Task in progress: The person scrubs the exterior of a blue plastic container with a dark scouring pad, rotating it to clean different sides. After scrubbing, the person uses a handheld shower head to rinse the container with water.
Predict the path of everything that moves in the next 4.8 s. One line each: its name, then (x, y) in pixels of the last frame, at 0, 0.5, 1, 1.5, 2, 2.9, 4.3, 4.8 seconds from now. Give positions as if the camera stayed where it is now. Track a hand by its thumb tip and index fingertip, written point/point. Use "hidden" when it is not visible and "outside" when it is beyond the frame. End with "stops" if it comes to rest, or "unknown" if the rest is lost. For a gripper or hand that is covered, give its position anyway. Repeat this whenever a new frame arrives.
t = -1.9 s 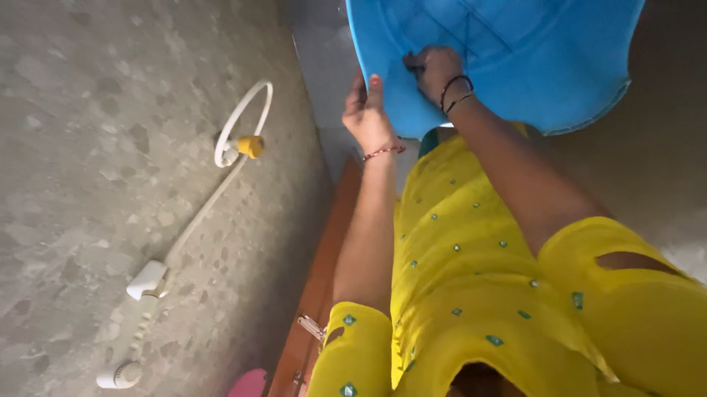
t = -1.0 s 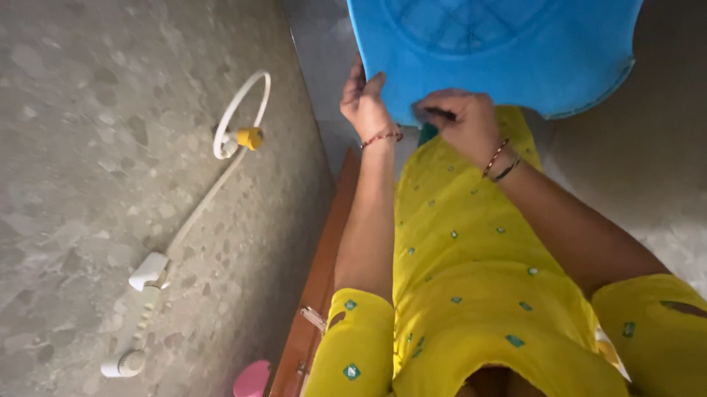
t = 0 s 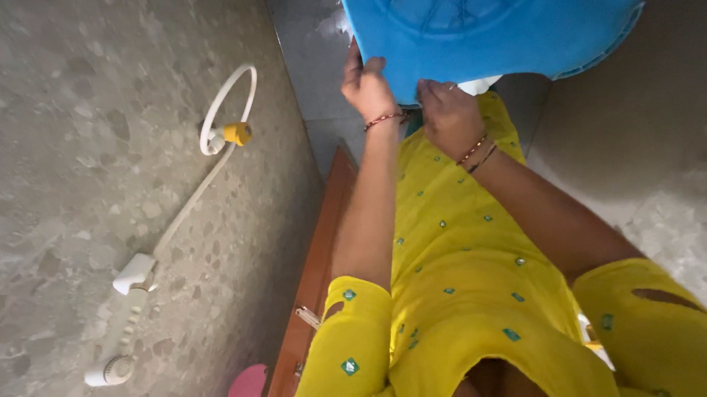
blue plastic stool-shaped container: (486, 29) (464, 32) (460, 26) (495, 20) (519, 27) (513, 34) (464, 6) (461, 18)
dark steel scouring pad: (425, 90) (490, 64) (493, 67) (400, 68) (384, 29) (388, 65) (456, 28) (443, 51)
left hand: (378, 62)/(359, 38) (377, 64)/(362, 38) (389, 65)/(369, 36) (412, 107)/(381, 56) (415, 108)/(386, 52) (405, 104)/(404, 74) (361, 32)/(376, 35) (359, 42)/(378, 35)
right hand: (426, 105)/(421, 86) (486, 90)/(487, 60) (507, 49)/(519, 43) (396, 68)/(402, 60) (393, 24)/(383, 22) (390, 66)/(387, 61) (472, 49)/(467, 23) (452, 58)/(452, 47)

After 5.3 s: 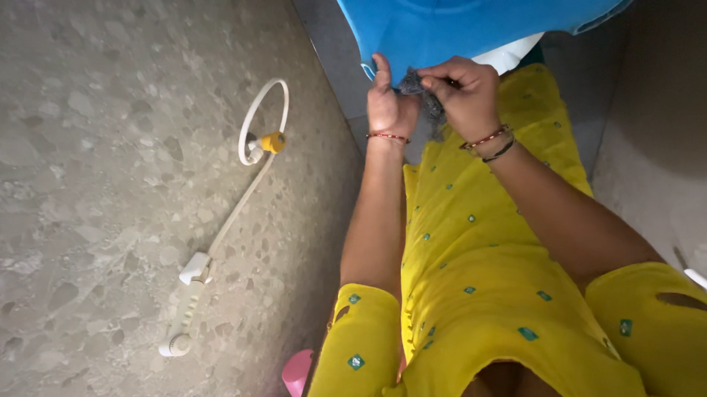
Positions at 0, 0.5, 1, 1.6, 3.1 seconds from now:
blue plastic stool-shaped container: (470, 18) (505, 28) (506, 26) (519, 23) (506, 15)
dark steel scouring pad: (424, 95) (403, 88) (373, 69) (395, 60) (384, 77)
left hand: (375, 59)/(402, 47) (374, 59)/(415, 52) (370, 68)/(403, 51) (365, 77)/(415, 48) (385, 67)/(427, 53)
right hand: (428, 80)/(425, 72) (412, 76)/(409, 77) (377, 78)/(370, 59) (409, 44)/(419, 16) (394, 75)/(396, 66)

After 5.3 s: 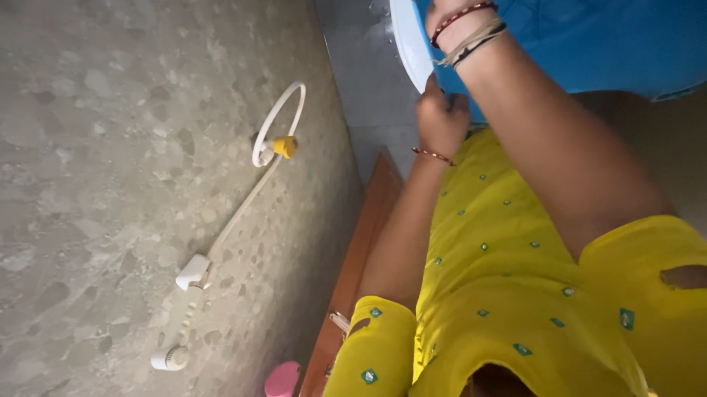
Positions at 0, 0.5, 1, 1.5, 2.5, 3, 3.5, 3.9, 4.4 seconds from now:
blue plastic stool-shaped container: (563, 39) (553, 37) (552, 62) (542, 60) (545, 52) (549, 55) (562, 62) stops
dark steel scouring pad: hidden (430, 26) (439, 40) (450, 100) (483, 65) (429, 103) (426, 53) (430, 89) (422, 86)
left hand: (457, 94)/(443, 65) (490, 136)/(486, 117) (396, 2)/outside (397, 35)/(396, 32) (392, 58)/(396, 39) (359, 76)/(393, 48) (387, 59)/(428, 40) (383, 55)/(433, 45) (385, 67)/(432, 44)

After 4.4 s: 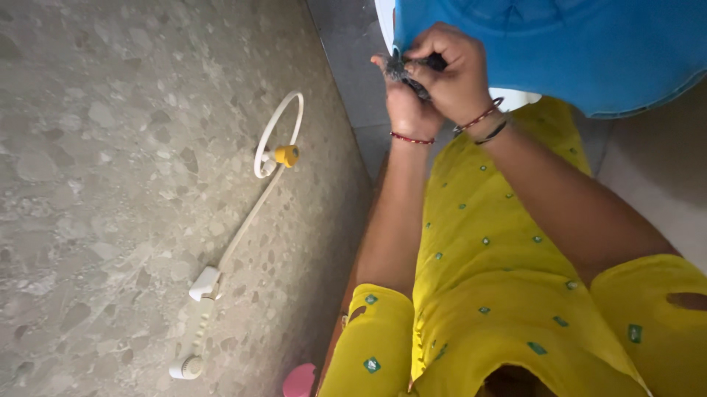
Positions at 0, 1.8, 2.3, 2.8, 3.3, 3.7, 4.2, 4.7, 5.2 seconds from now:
blue plastic stool-shaped container: (547, 39) (566, 34) (565, 36) (509, 5) (531, 14) (542, 24) (522, 29) (544, 43) (539, 47)
dark steel scouring pad: (409, 71) hidden (412, 52) (429, 57) outside (471, 43) (475, 43) (460, 49) (430, 82)
left hand: (372, 57)/(418, 31) (443, 83)/(438, 37) (437, 91)/(434, 73) (468, 99)/(472, 81) outside (390, 32)/(389, 25) (379, 65)/(390, 55) (379, 60)/(385, 34) (381, 62)/(391, 37)

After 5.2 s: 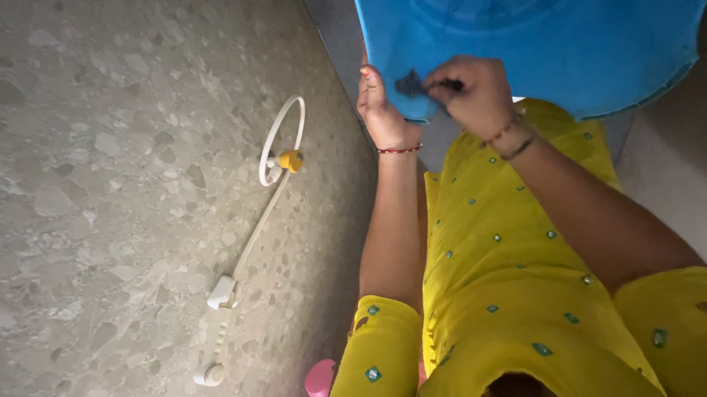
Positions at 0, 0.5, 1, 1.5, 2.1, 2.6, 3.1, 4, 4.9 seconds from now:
blue plastic stool-shaped container: (528, 42) (520, 38) (531, 36) (536, 40) (537, 39) (541, 37) (542, 32) stops
dark steel scouring pad: (418, 85) (414, 99) (419, 56) (419, 41) (416, 66) (416, 64) (396, 101) (408, 20) (399, 60)
left hand: (363, 72)/(374, 42) (358, 63)/(388, 57) (364, 70)/(381, 38) (368, 72)/(384, 43) (366, 71)/(380, 33) (339, 91)/(363, 44) (345, 80)/(361, 30) (351, 81)/(372, 21) (365, 64)/(366, 23)
right hand: (430, 94)/(427, 83) (429, 99)/(432, 91) (424, 58)/(425, 50) (411, 39)/(414, 32) (419, 60)/(416, 55) (411, 72)/(416, 63) (403, 98)/(400, 88) (417, 24)/(416, 24) (409, 64)/(407, 66)

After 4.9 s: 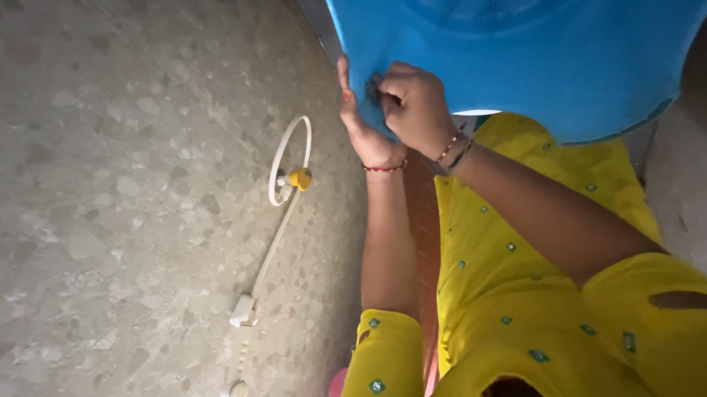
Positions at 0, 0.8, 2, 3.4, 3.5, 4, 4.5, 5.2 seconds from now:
blue plastic stool-shaped container: (514, 53) (467, 42) (428, 107) (379, 94) (377, 93) (425, 85) (452, 76) (506, 22)
dark steel scouring pad: (378, 88) (447, 64) (447, 93) (450, 95) (448, 84) (428, 97) (394, 149) (554, 125)
left hand: (345, 96)/(346, 56) (335, 131)/(346, 100) (325, 100)/(329, 100) (333, 132)/(340, 122) (338, 133)/(345, 119) (351, 131)/(358, 113) (367, 121)/(383, 111) (310, 255)/(288, 259)
right hand: (388, 91)/(386, 93) (436, 63)/(453, 71) (443, 90)/(454, 84) (464, 124)/(465, 99) (465, 107)/(466, 80) (439, 118)/(428, 102) (413, 144)/(381, 138) (547, 144)/(542, 122)

